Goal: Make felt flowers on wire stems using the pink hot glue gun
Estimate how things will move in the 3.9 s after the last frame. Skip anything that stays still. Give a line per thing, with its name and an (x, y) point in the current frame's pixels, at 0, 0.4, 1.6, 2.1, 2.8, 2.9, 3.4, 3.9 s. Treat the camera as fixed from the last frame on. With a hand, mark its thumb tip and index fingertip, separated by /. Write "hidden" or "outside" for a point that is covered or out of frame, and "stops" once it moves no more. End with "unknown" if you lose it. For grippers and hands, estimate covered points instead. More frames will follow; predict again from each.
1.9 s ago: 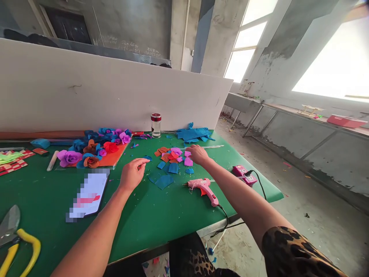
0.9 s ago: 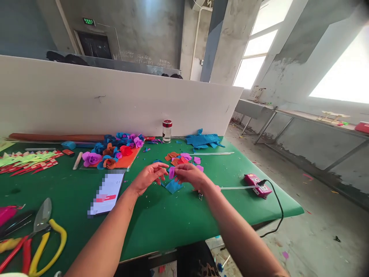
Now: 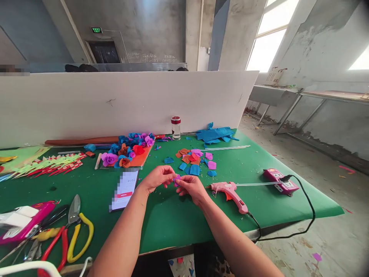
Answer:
purple felt petal: (176, 180) (177, 180) (176, 178) (177, 178) (177, 179) (177, 177) (181, 178) (193, 153)
left hand: (178, 176)/(174, 178) (179, 177)/(175, 179) (176, 173)/(176, 176) (177, 175)/(175, 179) (178, 175)/(175, 178) (178, 175)/(176, 178) (177, 171)/(178, 178) (170, 163)/(171, 170)
right hand: (175, 180)/(175, 183) (174, 182)/(177, 185) (178, 176)/(178, 181) (176, 178)/(178, 183) (179, 177)/(178, 178) (176, 180)/(176, 178) (177, 178)/(177, 178) (195, 160)/(192, 157)

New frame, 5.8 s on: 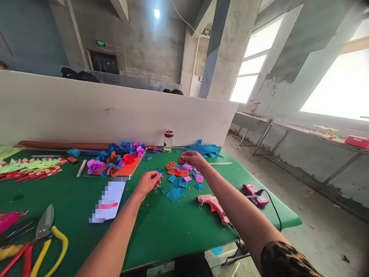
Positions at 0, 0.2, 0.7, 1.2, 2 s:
orange-brown felt petal: hidden (173, 190) (177, 223) (179, 224) (178, 220)
left hand: (165, 173)/(163, 179) (171, 181)/(170, 185) (171, 214)/(173, 216) (171, 218)/(174, 224) (171, 217)/(173, 223)

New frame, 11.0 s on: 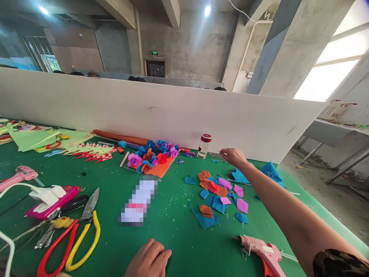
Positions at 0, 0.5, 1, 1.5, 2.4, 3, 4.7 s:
thin wire stem: (216, 154) (239, 141) (254, 270) outside outside outside outside
right hand: (222, 153)/(220, 155) (257, 125)/(254, 128) outside/(303, 258) outside outside outside outside

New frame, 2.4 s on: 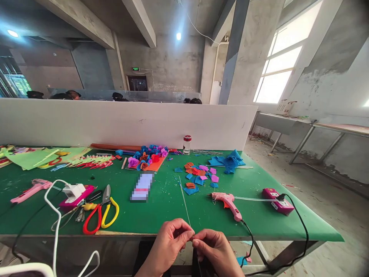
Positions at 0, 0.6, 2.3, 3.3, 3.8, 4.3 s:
thin wire stem: (189, 223) (191, 223) (221, 209) (201, 203) stops
scissors with red and yellow handles: (104, 204) (104, 204) hidden (106, 206) (111, 182) (177, 230)
left hand: (196, 230)/(193, 239) (196, 229)/(193, 238) (216, 186)/(217, 189) (109, 212)/(105, 205) (124, 196)/(117, 193) (173, 249)/(175, 241)
right hand: (193, 240)/(193, 245) (195, 237)/(194, 244) (225, 219)/(223, 228) (207, 218)/(203, 220) (206, 217)/(203, 218) (207, 213)/(205, 217)

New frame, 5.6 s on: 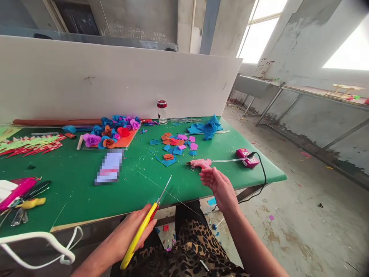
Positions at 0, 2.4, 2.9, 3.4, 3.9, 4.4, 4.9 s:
thin wire stem: (168, 194) (173, 188) (188, 173) (182, 191) (179, 197) (177, 198) (157, 166)
scissors with red and yellow handles: (156, 205) (152, 202) (109, 195) (60, 188) (78, 183) (81, 178) (72, 181)
left hand: (154, 222)/(152, 222) (155, 217)/(151, 236) unknown
right hand: (214, 167)/(204, 172) (173, 187)/(175, 190) (189, 175)/(188, 177) (184, 191)/(184, 196) (180, 197)/(181, 203) (178, 198)/(179, 203) (162, 170)/(164, 173)

